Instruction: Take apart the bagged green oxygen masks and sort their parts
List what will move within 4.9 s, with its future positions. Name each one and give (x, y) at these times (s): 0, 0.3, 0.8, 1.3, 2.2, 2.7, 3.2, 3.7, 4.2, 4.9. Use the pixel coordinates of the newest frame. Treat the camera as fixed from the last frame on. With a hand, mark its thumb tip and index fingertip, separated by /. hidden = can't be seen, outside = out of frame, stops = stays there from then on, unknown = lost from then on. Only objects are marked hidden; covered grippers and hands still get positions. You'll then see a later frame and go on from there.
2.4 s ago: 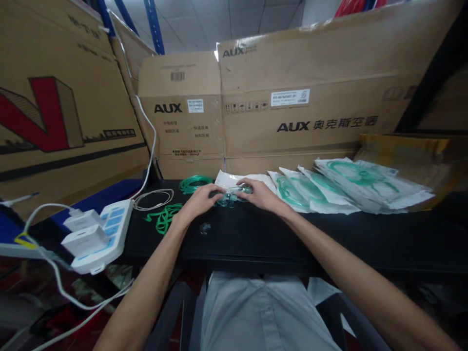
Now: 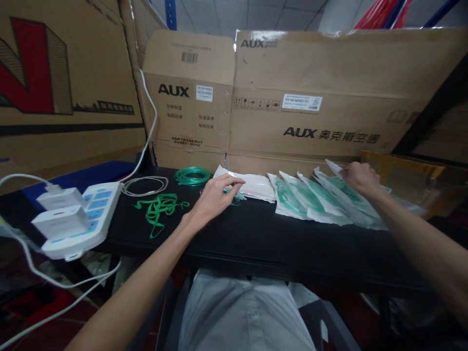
white and clear packaging bag: (361, 187) (353, 162) (272, 151) (258, 152) (254, 162) (251, 173) (248, 181) stops
clear green oxygen mask: hidden hidden hidden (272, 161) (282, 178) (319, 168) (316, 165) (308, 165) (308, 176) (281, 225)
coiled green tubing: hidden hidden (249, 152) (250, 151) (265, 170) (306, 155) (303, 151) (291, 151) (275, 164) (263, 239)
green elastic strap: hidden hidden hidden (276, 164) hidden hidden hidden hidden (303, 192) (306, 248)
left hand: (242, 185)/(247, 185) (286, 191)/(284, 183) (253, 144)/(268, 152) (248, 159)/(247, 160) (234, 163)/(241, 164) (241, 161)/(246, 171) (246, 175)/(242, 171) (266, 189)/(259, 182) (252, 169)/(256, 168) (262, 225)/(266, 211)
right hand: (342, 171)/(344, 173) (348, 135)/(349, 137) (258, 159)/(251, 158) (287, 170)/(287, 169) (282, 172)/(284, 172) (327, 160)/(326, 163) (324, 155)/(319, 161) (315, 155)/(312, 159) (305, 163)/(304, 168) (278, 215)/(279, 217)

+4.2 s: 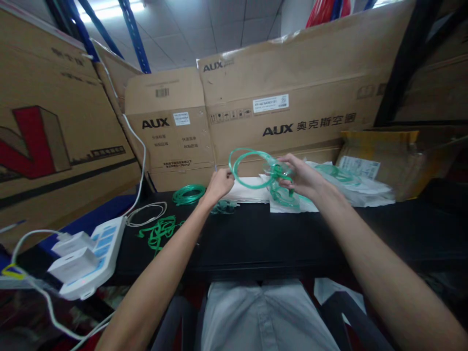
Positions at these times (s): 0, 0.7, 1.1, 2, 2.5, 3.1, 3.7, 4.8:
clear green oxygen mask: (282, 174) (272, 225) (269, 219) (268, 225) (270, 222) (286, 223) (289, 219) (289, 219)
coiled green tubing: (253, 169) (256, 243) (256, 243) (256, 246) (257, 246) (256, 243) (256, 245) (227, 207)
green elastic strap: (281, 190) (294, 243) (296, 256) (290, 260) (286, 252) (286, 261) (306, 242) (306, 242)
left hand: (236, 177)/(240, 175) (254, 229)/(257, 214) (254, 223)/(253, 219) (256, 223)/(260, 223) (257, 224)/(262, 228) (261, 227)/(264, 227) (260, 220)/(259, 216) (216, 214)/(222, 217)
right hand: (276, 162)/(277, 166) (266, 216)/(270, 218) (256, 222)/(265, 222) (261, 220)/(266, 229) (268, 224)/(266, 223) (274, 217)/(283, 228) (280, 208)/(282, 210) (249, 197)/(254, 198)

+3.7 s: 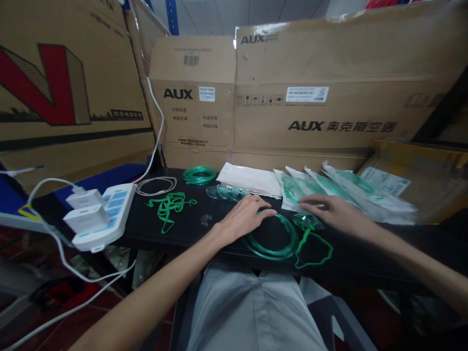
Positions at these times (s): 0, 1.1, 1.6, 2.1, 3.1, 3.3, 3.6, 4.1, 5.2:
clear green oxygen mask: (307, 220) (307, 220) (307, 220) (307, 220) (264, 188) (260, 194) (268, 193) (274, 190) (273, 194)
coiled green tubing: (271, 235) (261, 190) (204, 153) (200, 170) stops
green elastic strap: (313, 249) (313, 249) (313, 249) (313, 249) (265, 211) (248, 223) (253, 209) (265, 199) (249, 216)
left hand: (276, 213)/(274, 208) (241, 195)/(243, 201) (193, 164)/(195, 168) (188, 170)/(195, 165) (255, 189)/(259, 177) (252, 191)/(261, 177) (255, 183)/(253, 181) (276, 207)/(269, 210) (259, 199)/(259, 203)
right hand: (300, 204)/(298, 207) (282, 185)/(282, 188) unknown

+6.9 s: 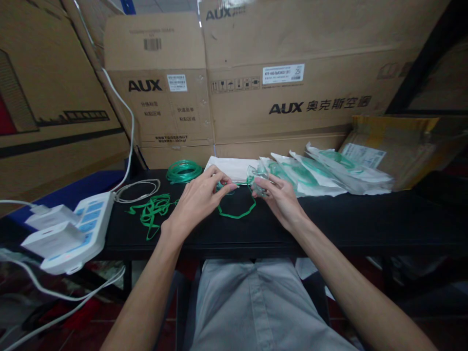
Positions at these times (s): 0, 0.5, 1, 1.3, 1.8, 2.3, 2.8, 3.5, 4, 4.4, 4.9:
clear green oxygen mask: (260, 182) (270, 178) (256, 185) (253, 191) (273, 183) (265, 188) (279, 180) (268, 185) (266, 187) (265, 188) (257, 193)
green elastic strap: (237, 210) (240, 200) (230, 209) (238, 190) (254, 195) (256, 198) (258, 201) (227, 216) (232, 211) (172, 192) (164, 204)
left hand: (236, 186)/(231, 187) (233, 187)/(230, 190) (244, 186)/(241, 190) (245, 191)/(242, 195) (255, 201)/(250, 205) (253, 194)/(253, 195) (257, 200)/(257, 205) (234, 208)/(227, 216) (234, 209)/(231, 207) (176, 182)/(169, 181) (231, 183)/(228, 193)
right hand: (255, 179)/(255, 181) (268, 171)/(268, 176) (252, 195)/(249, 174) (251, 186)/(248, 182) (263, 177)/(267, 177) (254, 188)/(256, 185) (272, 175)/(273, 173) (258, 186)/(261, 186) (255, 187)/(258, 187) (254, 188)/(258, 188) (243, 203)/(247, 192)

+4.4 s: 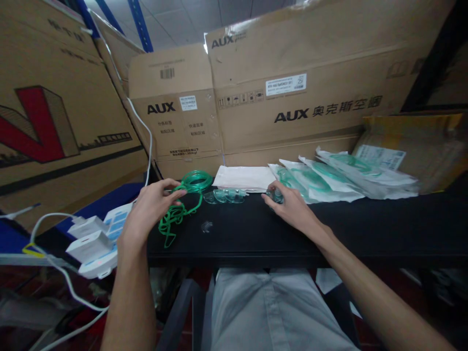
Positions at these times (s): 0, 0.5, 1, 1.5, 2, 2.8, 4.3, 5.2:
clear green oxygen mask: (275, 195) (267, 201) (267, 201) (261, 201) (262, 204) (261, 207) (263, 203) (267, 204)
green elastic strap: (187, 202) (182, 213) stops
left hand: (190, 192)/(184, 192) (240, 192)/(239, 201) (260, 208)/(258, 211) (255, 201)/(258, 203) (257, 201)/(260, 203) (257, 205)/(257, 202) (258, 196)/(256, 197) (261, 198)/(260, 200)
right hand: (264, 196)/(268, 195) (253, 211)/(257, 200) (258, 192)/(257, 189) (255, 203)/(250, 196) (258, 202)/(255, 198) (258, 205)/(259, 203) (259, 196)/(251, 192) (262, 195)/(253, 193)

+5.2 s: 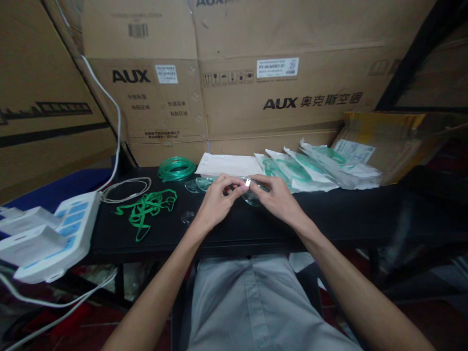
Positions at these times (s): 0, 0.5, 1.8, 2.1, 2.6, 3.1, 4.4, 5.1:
clear green oxygen mask: (252, 193) (255, 195) (255, 192) (256, 192) (256, 193) (254, 195) (225, 181) (219, 182)
small metal nose clip: (247, 182) (246, 191) (231, 179) hidden hidden hidden hidden hidden
left hand: (247, 187)/(245, 189) (251, 198)/(254, 185) (233, 191)/(235, 174) (206, 210)/(205, 211) (195, 224)/(196, 202) (200, 229)/(197, 217) (213, 180)/(215, 177) (211, 179)/(212, 177)
right hand: (248, 184)/(238, 182) (249, 181)/(249, 184) (254, 200)/(252, 188) (254, 200)/(252, 188) (254, 202)/(251, 189) (253, 202)/(250, 191) (228, 183)/(222, 174) (221, 187)/(218, 173)

